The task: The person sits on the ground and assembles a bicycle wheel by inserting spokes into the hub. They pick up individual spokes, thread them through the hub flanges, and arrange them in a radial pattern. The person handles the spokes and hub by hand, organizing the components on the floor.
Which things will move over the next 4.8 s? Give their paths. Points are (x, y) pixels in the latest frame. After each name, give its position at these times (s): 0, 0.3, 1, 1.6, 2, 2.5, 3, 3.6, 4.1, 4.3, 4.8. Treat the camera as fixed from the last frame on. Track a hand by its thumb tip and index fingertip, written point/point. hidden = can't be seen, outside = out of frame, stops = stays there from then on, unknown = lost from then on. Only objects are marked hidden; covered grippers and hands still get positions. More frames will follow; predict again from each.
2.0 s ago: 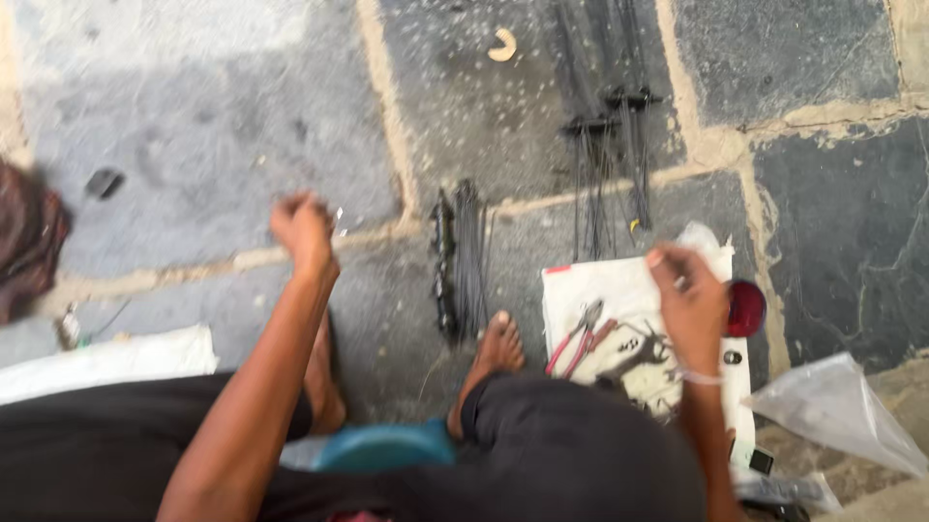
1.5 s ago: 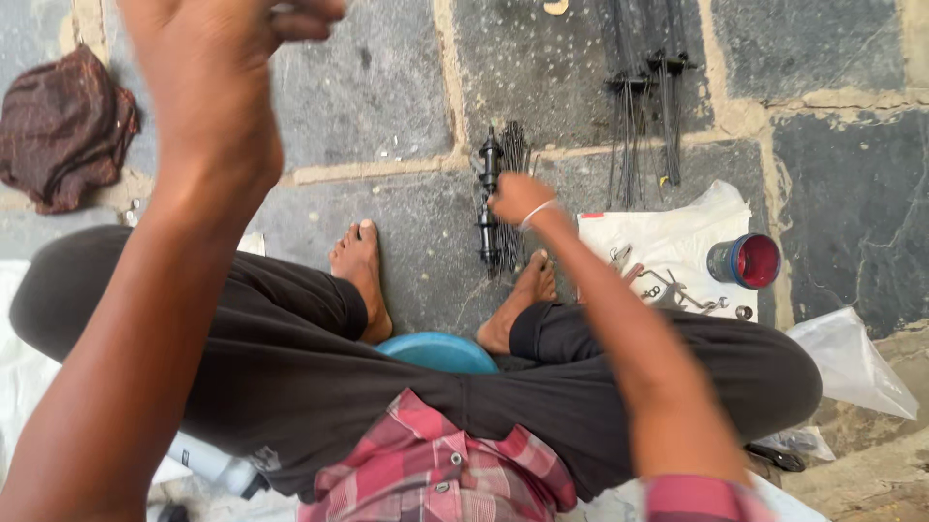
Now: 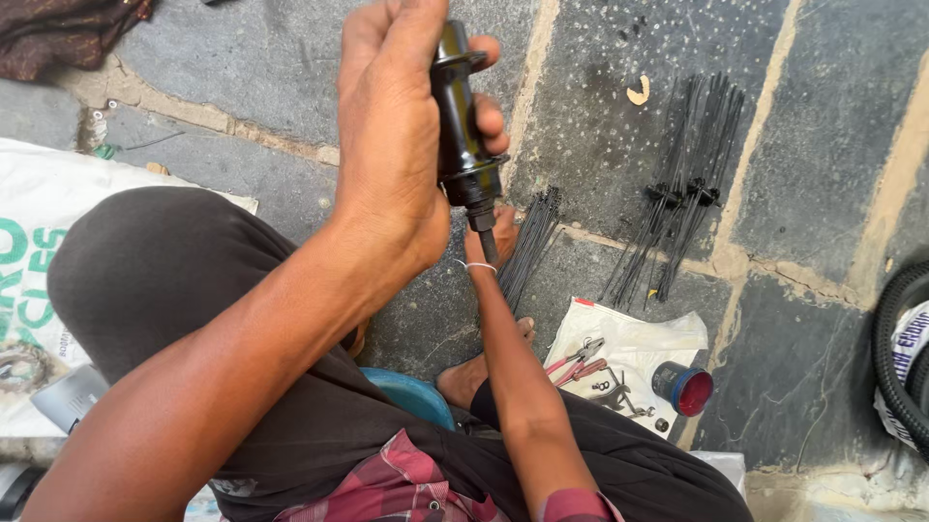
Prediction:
black bicycle hub: (459, 123) (472, 125) (493, 165) (497, 154) (543, 184) (590, 168) (591, 190) (589, 197) (590, 210) (583, 215) (579, 202)
bunch of black spokes: hidden hidden hidden (545, 262) (616, 264) (705, 250) (922, 306) (844, 294) (848, 291) (714, 241) (856, 296)
left hand: outside outside/(481, 10) (498, 47)/(508, 69) (505, 48)/(503, 63) (587, 107)/(577, 129) (658, 195)/(661, 174) (637, 219)/(633, 197) (638, 230)/(636, 207) (635, 248)/(638, 227) (626, 253)/(628, 229) (624, 229)/(626, 211)
right hand: (477, 213)/(493, 217) (480, 214)/(488, 222) (529, 237)/(542, 245) (537, 251)/(534, 260) (624, 250)/(619, 259) (709, 234)/(695, 248) outside (873, 295)/(900, 285) (784, 268)/(792, 253) (683, 264)/(684, 257) (894, 283)/(924, 285)

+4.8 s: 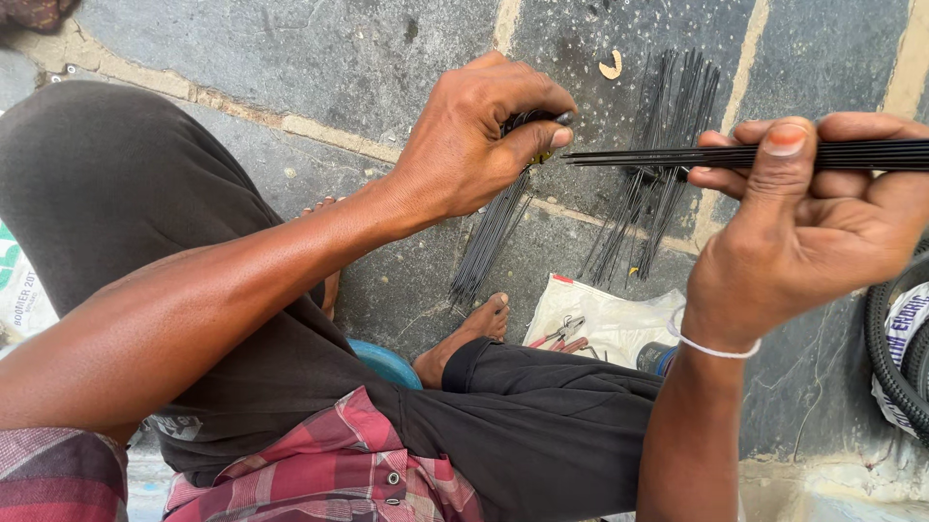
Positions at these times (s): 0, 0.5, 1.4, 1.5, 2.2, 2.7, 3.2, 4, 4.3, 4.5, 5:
black bicycle hub: (530, 128) (530, 131) (527, 126) (529, 130) (533, 131) (533, 133) (531, 132) (533, 134) (535, 138) (548, 140) (538, 130)
bunch of black spokes: (762, 157) (751, 158) (750, 163) (750, 160) (777, 156) (798, 184) (652, 131) (782, 182) (777, 177) (661, 125) (779, 173)
left hand: (565, 134)/(566, 117) (566, 136)/(568, 117) (565, 135)/(567, 114) (567, 138)/(568, 117) (569, 138)/(570, 121) (572, 147)/(571, 129) (568, 143)/(566, 124) (579, 152)/(575, 131) (581, 159)/(576, 135) (581, 157)/(584, 133) (574, 134)/(580, 112)
right hand: (789, 135)/(816, 136) (778, 139)/(801, 148) (772, 137)/(809, 148) (765, 125)/(802, 140) (749, 136)/(747, 131) (755, 154)/(756, 155) (614, 146)/(616, 132) (788, 140)/(810, 160) (742, 123)/(770, 124) (631, 133)/(645, 126) (795, 148)/(825, 159)

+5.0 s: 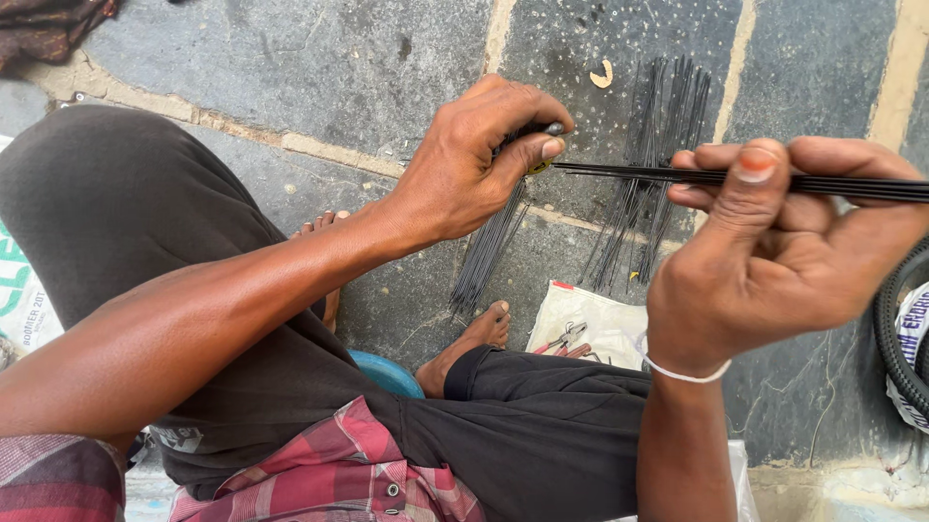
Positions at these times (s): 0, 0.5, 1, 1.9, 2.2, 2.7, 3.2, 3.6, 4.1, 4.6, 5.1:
bunch of black spokes: (755, 180) (746, 188) (761, 179) (748, 183) (746, 183) (748, 188) (786, 195) (783, 200) (719, 218) (793, 203) (759, 209)
left hand: (560, 148)/(565, 127) (563, 162)/(566, 140) (558, 166)/(561, 144) (559, 167)/(562, 145) (557, 167)/(560, 148) (560, 169)/(562, 147) (560, 153)/(569, 132) stops
right hand: (768, 155)/(798, 165) (745, 160)/(772, 169) (718, 149)/(725, 136) (718, 147)/(746, 161) (687, 150)/(724, 152) (650, 144)/(681, 142) (820, 160)/(852, 161) (747, 164)/(771, 178) (660, 176)/(698, 174) (803, 173)/(827, 174) (736, 178)/(762, 180)

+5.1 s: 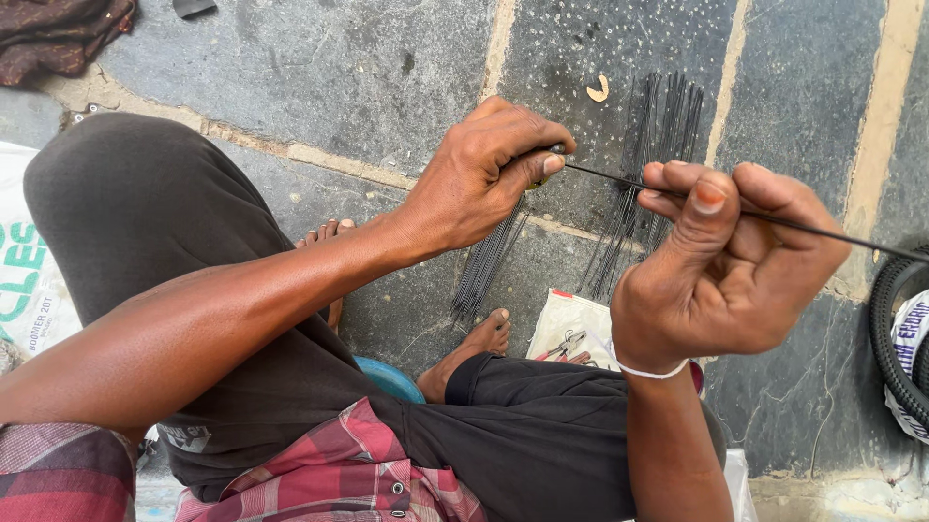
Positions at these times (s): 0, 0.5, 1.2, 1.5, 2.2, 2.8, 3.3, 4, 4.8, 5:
black bicycle hub: (531, 162) (540, 162) (513, 83) (504, 84) (540, 110) (544, 111) (558, 163) (548, 179) (553, 184) (549, 177)
bunch of black spokes: hidden hidden hidden hidden (580, 229) (616, 233) (804, 197) (743, 199) (704, 176) (746, 253)
left hand: (562, 167)/(568, 148) (561, 162)/(573, 145) (563, 86)/(551, 71) (552, 86)/(545, 59) (595, 113)/(590, 97) (592, 115)/(591, 99) (594, 154)/(602, 143) (591, 182)/(598, 168) (590, 187)/(597, 167) (584, 185)/(591, 165)
right hand: (719, 182)/(743, 185) (655, 174)/(658, 126) (499, 206)/(505, 211) (500, 221)/(507, 230) (598, 216)/(600, 223) (626, 221)/(616, 227) (912, 209)/(865, 195) (791, 185)/(792, 167) (674, 194)/(674, 197) (773, 229)/(784, 226)

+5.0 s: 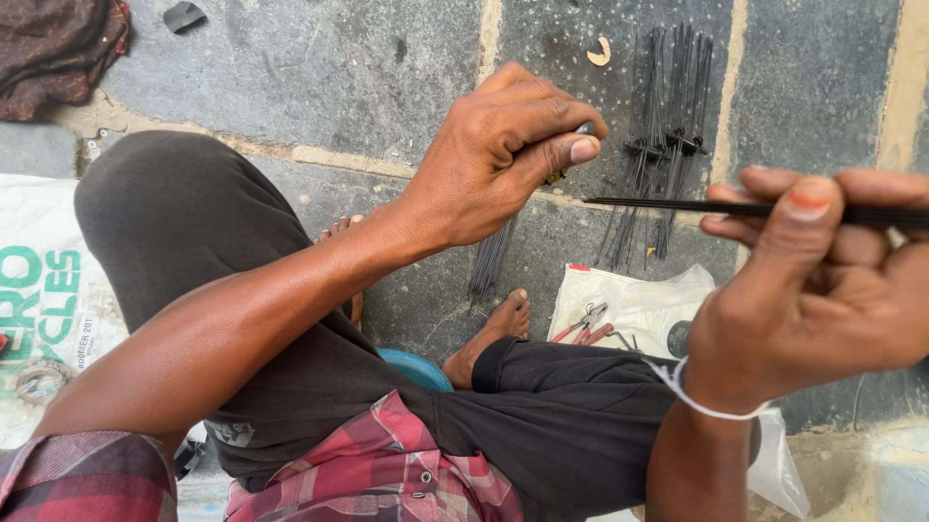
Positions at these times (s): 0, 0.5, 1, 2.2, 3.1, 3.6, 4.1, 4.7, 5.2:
black bicycle hub: (553, 151) (560, 148) (561, 143) (533, 130) (548, 127) (549, 125) (546, 135) (534, 107) (536, 82)
bunch of black spokes: (769, 210) (721, 211) (658, 168) (720, 191) (724, 189) (707, 169) (717, 186) hidden hidden
left hand: (590, 155)/(596, 133) (600, 150)/(606, 130) (600, 140)/(604, 121) (590, 136)/(577, 114) (595, 127)/(593, 105) (591, 121)/(594, 102) (589, 131)/(591, 109) (567, 78)/(575, 84) (538, 61)/(537, 52)
right hand: (797, 181)/(810, 176) (692, 183)/(726, 195) (615, 188)/(613, 180) (696, 163)/(727, 179) (713, 161)/(746, 178) (669, 146)/(672, 138) (670, 153)/(688, 145) (612, 157)/(613, 153) (516, 221)/(526, 223)

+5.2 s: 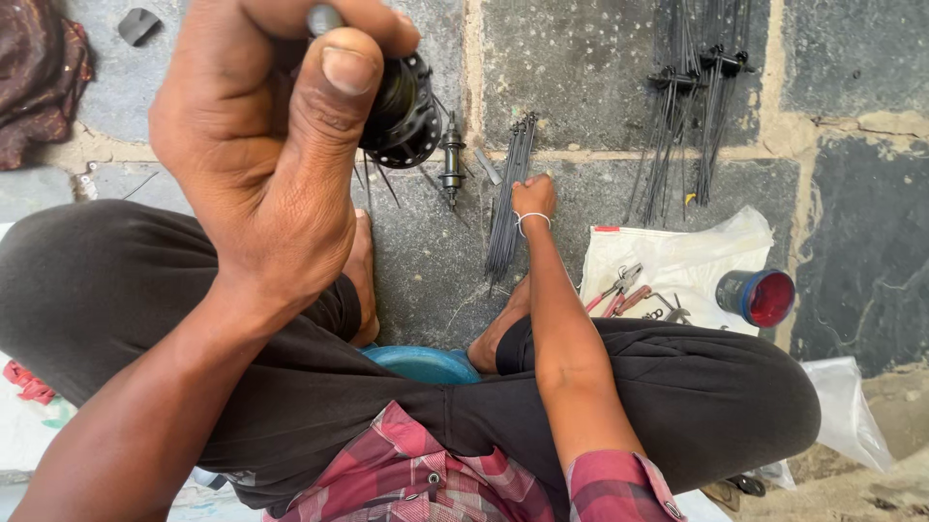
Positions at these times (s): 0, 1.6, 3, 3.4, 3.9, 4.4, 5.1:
black bicycle hub: (380, 99) (377, 121) (382, 133) (386, 131) (392, 141) (401, 148) (380, 132)
bunch of black spokes: hidden (891, 61) (599, 151) (679, 163) (655, 168) (647, 178) (705, 170)
left hand: (361, 73)/(378, 48) (430, 99)/(435, 69) (437, 124)/(449, 90) (436, 119)/(444, 86) (446, 132)/(455, 102) (449, 142)/(456, 107) (443, 123)/(438, 103)
right hand: (519, 183)/(531, 183) outside (540, 133)/(574, 136) (731, 110)/(731, 104) (701, 149)/(754, 136) (656, 145)/(709, 131) (898, 176)/(844, 133)

